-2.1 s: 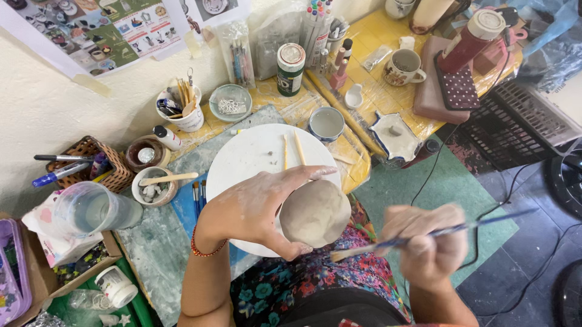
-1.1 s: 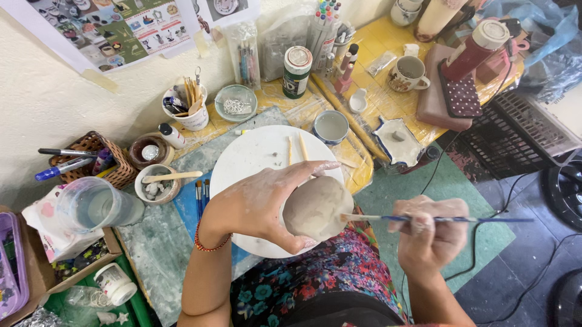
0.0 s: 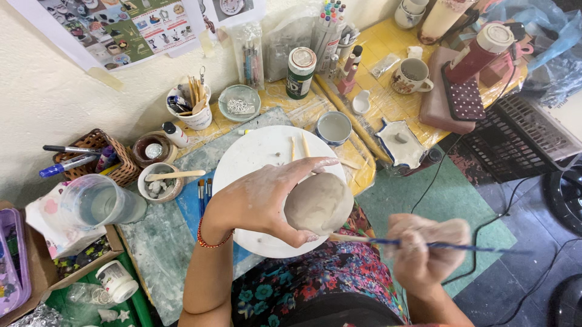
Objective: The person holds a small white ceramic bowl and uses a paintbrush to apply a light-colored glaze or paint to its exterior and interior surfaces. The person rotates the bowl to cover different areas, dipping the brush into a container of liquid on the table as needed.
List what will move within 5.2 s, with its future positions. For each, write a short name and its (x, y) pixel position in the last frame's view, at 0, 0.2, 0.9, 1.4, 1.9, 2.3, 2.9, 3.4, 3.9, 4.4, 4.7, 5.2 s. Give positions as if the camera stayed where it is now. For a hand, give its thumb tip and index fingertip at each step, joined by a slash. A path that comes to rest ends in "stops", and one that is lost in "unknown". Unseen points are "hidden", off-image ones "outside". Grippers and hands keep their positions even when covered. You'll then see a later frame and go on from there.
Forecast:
small white clay bowl: (319, 204) (319, 206) (318, 207) (315, 197) (319, 186) (318, 161) (312, 140) (326, 156) (324, 163) (277, 144) (266, 124) (276, 129)
long blue-handled paintbrush: (427, 244) (433, 239) (455, 227) (440, 229) (446, 190) (408, 242) (442, 231) (405, 207) (443, 182) (390, 143) (386, 141) (363, 130)
left hand: (306, 241)/(330, 161) (306, 244)/(330, 161) (308, 246)/(328, 163) (308, 236)/(326, 154) (309, 228)/(326, 142) (318, 209)/(311, 117) (333, 189)/(289, 100) (348, 196)/(308, 110) (349, 210)/(300, 107) (303, 199)/(238, 79) (293, 168)/(243, 83) (305, 173)/(237, 83)
right hand: (417, 228)/(430, 228) (413, 221)/(429, 222) (430, 209)/(442, 215) (419, 209)/(432, 214) (442, 176)/(450, 185) (425, 258)/(432, 235) (447, 240)/(451, 217) (342, 205)/(382, 215) (394, 184)/(409, 188) (383, 134)/(379, 138) (371, 134)/(375, 137) (353, 128)/(359, 130)

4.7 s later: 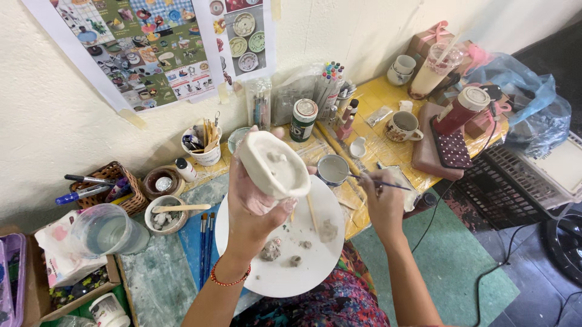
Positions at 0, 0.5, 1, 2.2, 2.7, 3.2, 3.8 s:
small white clay bowl: (275, 164) (282, 169) (292, 169) (308, 168) (321, 169) stops
long blue-handled paintbrush: (378, 183) (358, 173) (365, 228) (356, 254) (335, 275) (354, 267) (354, 261)
left hand: (296, 202)/(258, 131) (306, 207)/(253, 131) (311, 205)/(269, 134) (328, 204)/(286, 137) (338, 202)/(304, 140) (340, 203)/(305, 144) (342, 202)/(306, 144)
right hand: (365, 176)/(368, 179) (348, 170)/(354, 172) (365, 221)/(363, 224) (341, 251)/(348, 247) (322, 272)/(328, 267) (337, 257)/(343, 257) (342, 253)/(347, 253)

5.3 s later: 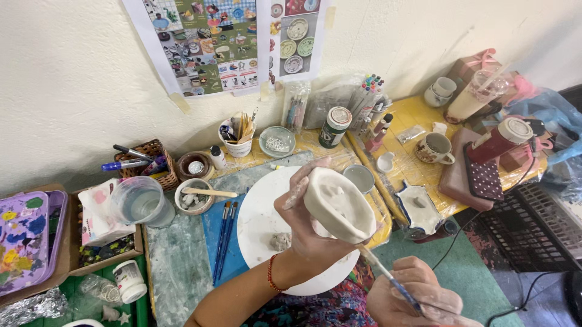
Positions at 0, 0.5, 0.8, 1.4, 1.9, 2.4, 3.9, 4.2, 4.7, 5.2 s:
small white clay bowl: (339, 204) (349, 209) (351, 209) (357, 208) (349, 213) (349, 215) (353, 236) (344, 213) (358, 216) (356, 213)
long blue-handled paintbrush: (409, 297) (421, 297) (424, 297) (427, 298) (417, 303) (404, 308) (440, 317) (440, 318) (430, 300) (433, 292)
left hand: (379, 233)/(308, 183) (377, 235)/(323, 189) (378, 235)/(333, 192) (386, 252)/(339, 171) (389, 245)/(325, 184) (390, 243)/(322, 191) (386, 279)/(327, 208) (372, 260)/(328, 174) (342, 226)/(378, 198) (338, 220)/(380, 195)
right hand: (428, 310)/(410, 292) (452, 306)/(440, 302) (442, 292)/(460, 318) (447, 291)/(464, 315) (455, 326)/(439, 309) outside/(427, 314) (453, 318)/(436, 313) (455, 325)/(458, 311) outside/(447, 299) (455, 306)/(436, 280)

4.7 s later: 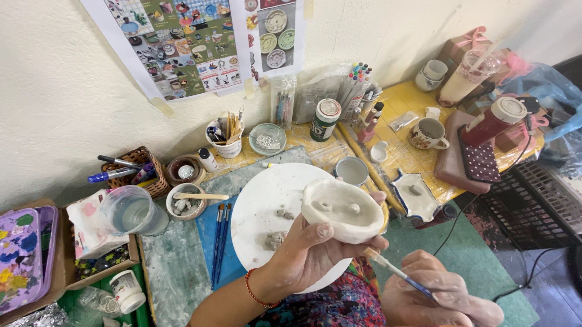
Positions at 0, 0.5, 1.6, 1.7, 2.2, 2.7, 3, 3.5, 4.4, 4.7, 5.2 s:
small white clay bowl: (342, 211) (339, 208) (340, 200) (342, 201) (325, 191) (327, 192) (327, 192) (321, 189) (323, 191) (327, 196) (328, 198)
long blue-handled paintbrush: (424, 290) (423, 282) (426, 257) (433, 259) (418, 222) (402, 208) (423, 215) (412, 250) (426, 221) (390, 210) (394, 217)
left hand: (323, 223)/(363, 192) (318, 218)/(365, 188) (323, 201)/(360, 190) (324, 200)/(362, 190) (312, 188)/(342, 179) (312, 189)/(345, 178) (313, 187)/(345, 179) (305, 187)/(342, 176) (309, 193)/(340, 175) (308, 204)/(343, 176) (306, 205)/(346, 178)
right hand: (466, 315)/(441, 287) (445, 295)/(427, 270) (424, 259)/(418, 239) (429, 258)/(424, 240) (426, 217)/(411, 219) (410, 202)/(395, 206) (426, 205)/(413, 208) (399, 250)/(402, 234) (436, 214)/(421, 220) (399, 204)/(388, 205) (401, 218)/(393, 213)

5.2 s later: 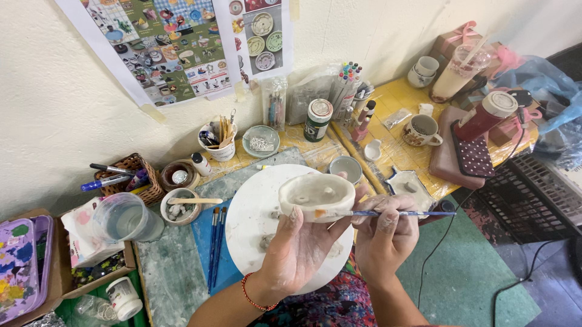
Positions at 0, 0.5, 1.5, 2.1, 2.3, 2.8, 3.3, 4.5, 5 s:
small white clay bowl: (316, 197) (321, 198) (316, 197) (304, 183) (300, 184) (301, 183) (298, 183) (303, 189) (298, 186)
long blue-handled paintbrush: (386, 213) (394, 217) (450, 254) (413, 180) (372, 177) (383, 176) (412, 188) (429, 218) (425, 224)
left hand: (293, 205)/(335, 176) (302, 208)/(341, 181) (303, 212)/(336, 174) (299, 188)/(316, 171) (297, 189)/(314, 171) (296, 189)/(317, 169) (281, 186)/(317, 170) (285, 197)/(323, 172) (280, 199)/(315, 167)
right hand: (392, 214)/(384, 209) (398, 217)/(394, 208) (449, 250)/(438, 237) (417, 176)/(412, 175) (366, 176)/(369, 177) (381, 171)/(376, 173) (417, 184)/(407, 187) (426, 207)/(425, 209) (418, 217)/(419, 215)

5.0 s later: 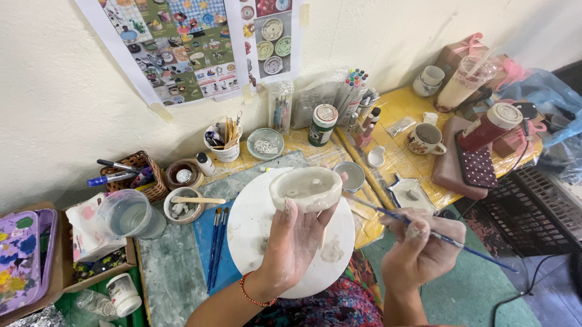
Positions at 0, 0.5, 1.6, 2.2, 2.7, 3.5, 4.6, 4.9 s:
small white clay bowl: (306, 189) (307, 192) (302, 191) (305, 189) (307, 191) (303, 189) (314, 199) (317, 202)
long blue-handled paintbrush: (429, 232) (436, 221) (438, 230) (417, 216) (415, 222) (444, 224) (382, 221) (455, 210)
left hand: (288, 201)/(322, 171) (299, 214)/(315, 173) (288, 207)/(318, 171) (291, 195)/(323, 172) (288, 193)/(325, 175) (271, 185)/(322, 175) (299, 210)/(304, 179) (297, 208)/(318, 177)
right hand: (423, 224)/(423, 223) (429, 209)/(428, 211) (422, 218)/(425, 216) (410, 208)/(408, 209) (407, 209)/(403, 211) (452, 215)/(441, 221) (324, 221)/(371, 239) (471, 232)/(451, 206)

